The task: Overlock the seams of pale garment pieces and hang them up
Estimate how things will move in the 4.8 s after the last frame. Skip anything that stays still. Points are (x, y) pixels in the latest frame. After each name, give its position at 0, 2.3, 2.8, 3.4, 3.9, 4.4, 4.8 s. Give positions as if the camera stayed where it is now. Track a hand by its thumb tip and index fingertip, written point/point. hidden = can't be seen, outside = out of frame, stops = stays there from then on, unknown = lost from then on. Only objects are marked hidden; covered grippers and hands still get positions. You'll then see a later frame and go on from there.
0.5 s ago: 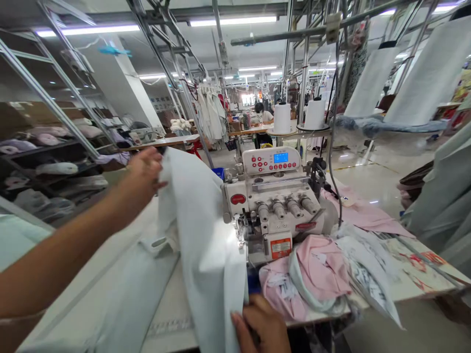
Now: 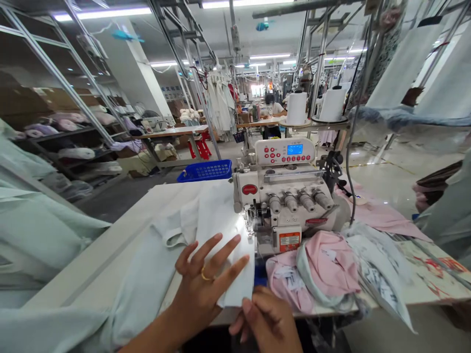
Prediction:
pale mint and white garment: (199, 240) (167, 317) (166, 348) outside outside outside outside
left hand: (235, 281)/(248, 261) outside unknown
right hand: (244, 300)/(230, 336) outside outside outside outside outside outside

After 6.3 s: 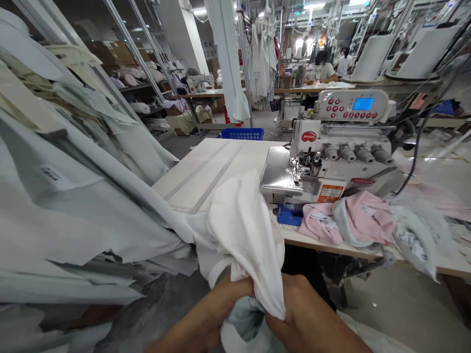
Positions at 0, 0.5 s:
left hand: (267, 291)/(270, 276) (269, 295)/(267, 263)
right hand: (273, 314)/(265, 317) (274, 285)/(262, 258)

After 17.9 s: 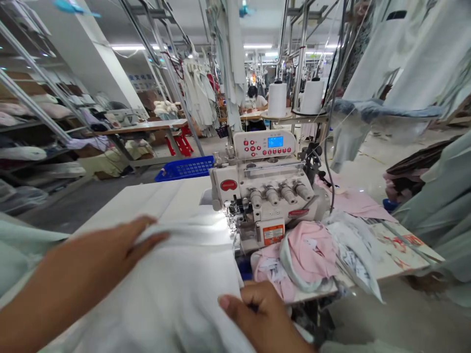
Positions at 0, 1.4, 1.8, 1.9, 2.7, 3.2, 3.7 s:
pale mint and white garment: (173, 294) (195, 308) (201, 310) (201, 310) (200, 313) (202, 311) (208, 308)
left hand: (173, 242)/(170, 239) (239, 249)/(240, 252) (232, 238)/(228, 237) (229, 243)/(230, 241) (238, 227)/(230, 232) (225, 241)/(228, 245) (227, 248)/(233, 243)
right hand: (223, 301)/(246, 329) (220, 296)/(217, 291) (220, 303)/(222, 305) (218, 302)/(223, 294) (218, 294)/(218, 274) (209, 297)/(219, 251) unknown

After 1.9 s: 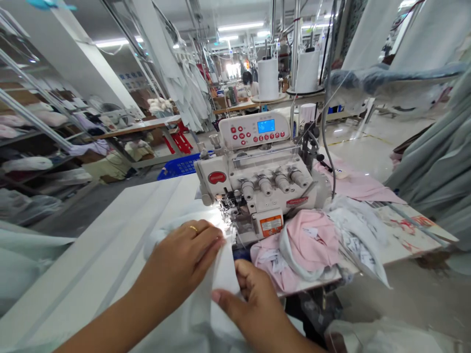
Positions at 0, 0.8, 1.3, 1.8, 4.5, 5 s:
pale mint and white garment: (193, 309) (191, 312) (192, 311) (200, 306) (144, 264) (156, 290)
left hand: (220, 238)/(223, 235) (230, 220)/(223, 226) (216, 237)/(220, 240) (219, 243)/(226, 237) (101, 167)/(87, 155) (159, 218)/(158, 174)
right hand: (211, 299)/(218, 289) (211, 290)/(211, 270) (196, 298)/(209, 247) unknown

